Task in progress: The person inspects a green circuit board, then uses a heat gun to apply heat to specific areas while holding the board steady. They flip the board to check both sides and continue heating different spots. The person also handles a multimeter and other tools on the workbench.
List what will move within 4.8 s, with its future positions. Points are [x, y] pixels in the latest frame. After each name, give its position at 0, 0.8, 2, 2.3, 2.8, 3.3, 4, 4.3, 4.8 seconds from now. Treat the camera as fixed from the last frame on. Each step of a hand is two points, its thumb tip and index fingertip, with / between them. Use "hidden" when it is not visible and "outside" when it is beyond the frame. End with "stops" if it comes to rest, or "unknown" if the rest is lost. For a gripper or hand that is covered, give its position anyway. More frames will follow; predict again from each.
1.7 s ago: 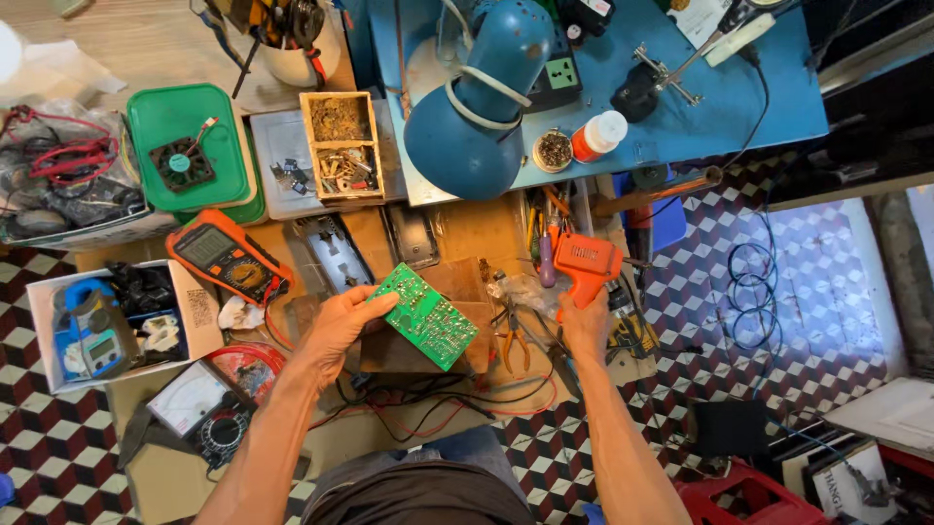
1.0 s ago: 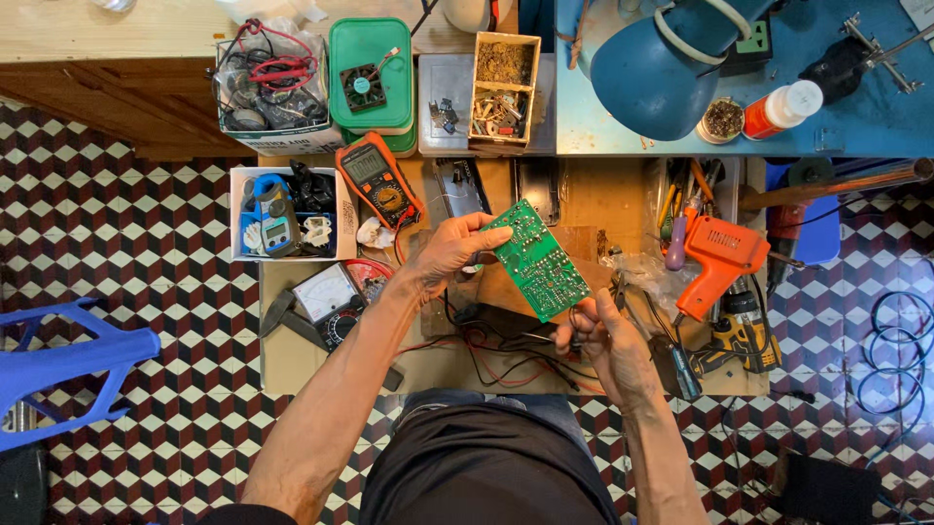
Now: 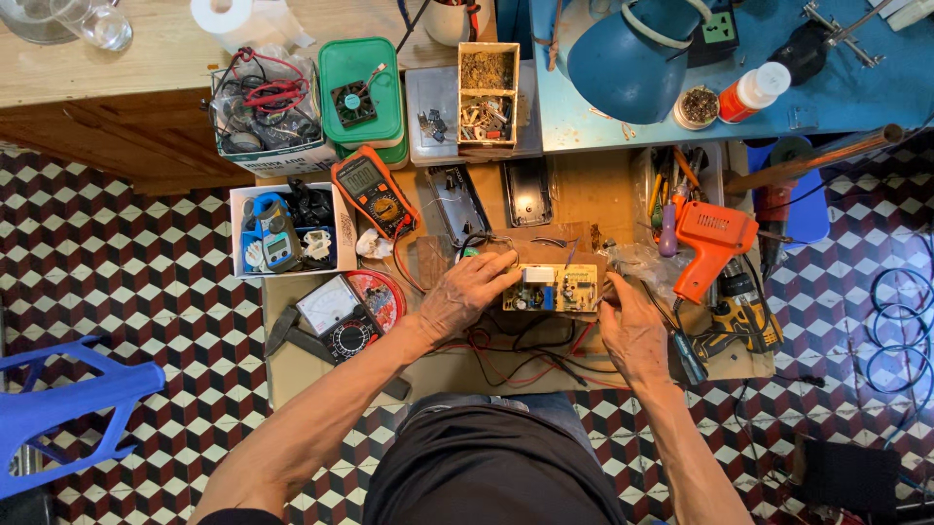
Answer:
black power cord with plug: [537, 354] [532, 367] [581, 381] [580, 370] [578, 454] [638, 426] [724, 383] [673, 368] [644, 299]
left hand: [492, 290]/[516, 270] [508, 363]/[502, 334] [531, 343]/[543, 350] [545, 351]/[555, 352] [527, 359]/[538, 366] [566, 359]/[581, 376] [612, 337]/[621, 351] [606, 342]/[601, 331] [478, 331]/[482, 330]
right hand: [604, 305]/[611, 273] [548, 381]/[540, 387] [651, 346]/[634, 353] [615, 373]/[602, 382] [690, 438]/[671, 432] [792, 394]/[763, 362] [825, 257]/[802, 242] [691, 254]/[681, 253] [605, 224]/[601, 214]

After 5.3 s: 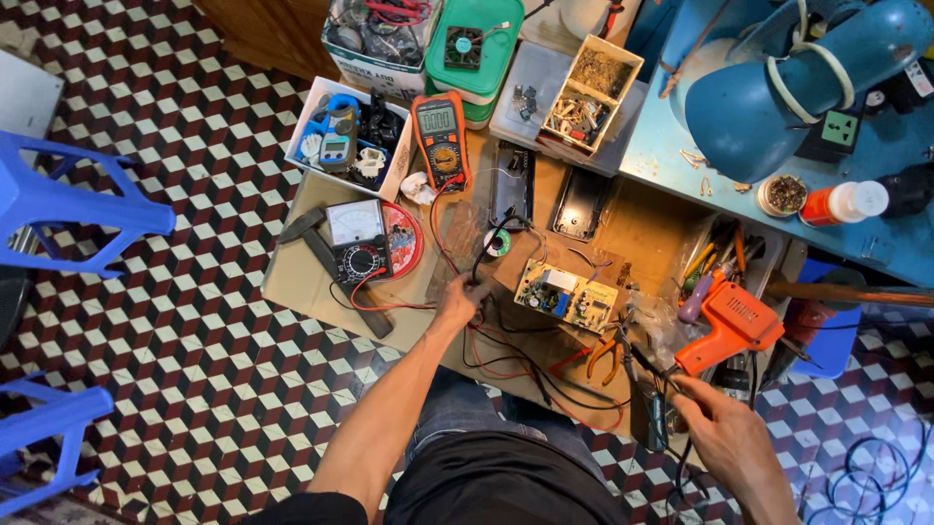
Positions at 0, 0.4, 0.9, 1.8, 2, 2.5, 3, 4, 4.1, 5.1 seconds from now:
black power cord with plug: [674, 445] [508, 322] [496, 340] [500, 353] [515, 363] [533, 377] [618, 326] [644, 358] [643, 358] [644, 398]
left hand: [497, 276]/[491, 269] [481, 257]/[486, 252] [483, 297]/[486, 310] [472, 271]/[472, 284] [465, 270]/[463, 279] [459, 299]/[447, 298] [519, 330]/[528, 281] [573, 343]/[614, 302] [575, 344]/[616, 304] [547, 334]/[565, 316]
right hand: [679, 399]/[679, 379] [553, 417]/[544, 391] [479, 344]/[483, 327] [540, 362]/[527, 365] [623, 397]/[632, 393] [626, 395]/[625, 380] [686, 385]/[691, 381] [686, 434]/[687, 427] [685, 436]/[687, 429] [715, 498]/[712, 487]

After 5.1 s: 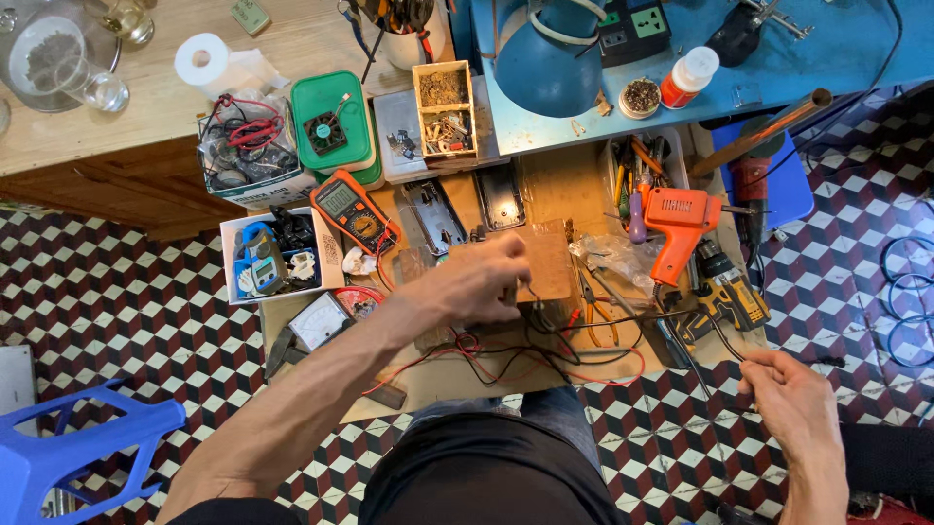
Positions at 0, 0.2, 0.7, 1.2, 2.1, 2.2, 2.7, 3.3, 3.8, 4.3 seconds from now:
green and yellow circuit board: hidden hidden [444, 292] [509, 257] [502, 261] stops
black power cord with plug: [642, 316] [644, 312] [675, 343] [678, 350] [704, 322] [746, 372] [678, 356] [821, 272] [738, 213] [699, 195]
left hand: [514, 309]/[520, 285] [476, 312]/[481, 286] [451, 315]/[453, 267] [514, 273]/[496, 247] [594, 336]/[590, 311] [704, 376]/[710, 355] [645, 323]/[648, 352] [718, 236]/[734, 220] [688, 143]/[701, 148] [656, 110]/[642, 104]
right hand: [747, 366]/[742, 358] [741, 368]/[738, 360] [811, 426]/[804, 416] [791, 418]/[783, 409] [832, 392]/[839, 378] [779, 394]/[780, 371] [744, 377]/[754, 374] [766, 186]/[786, 161] [745, 157]/[738, 111] [658, 76]/[645, 61]

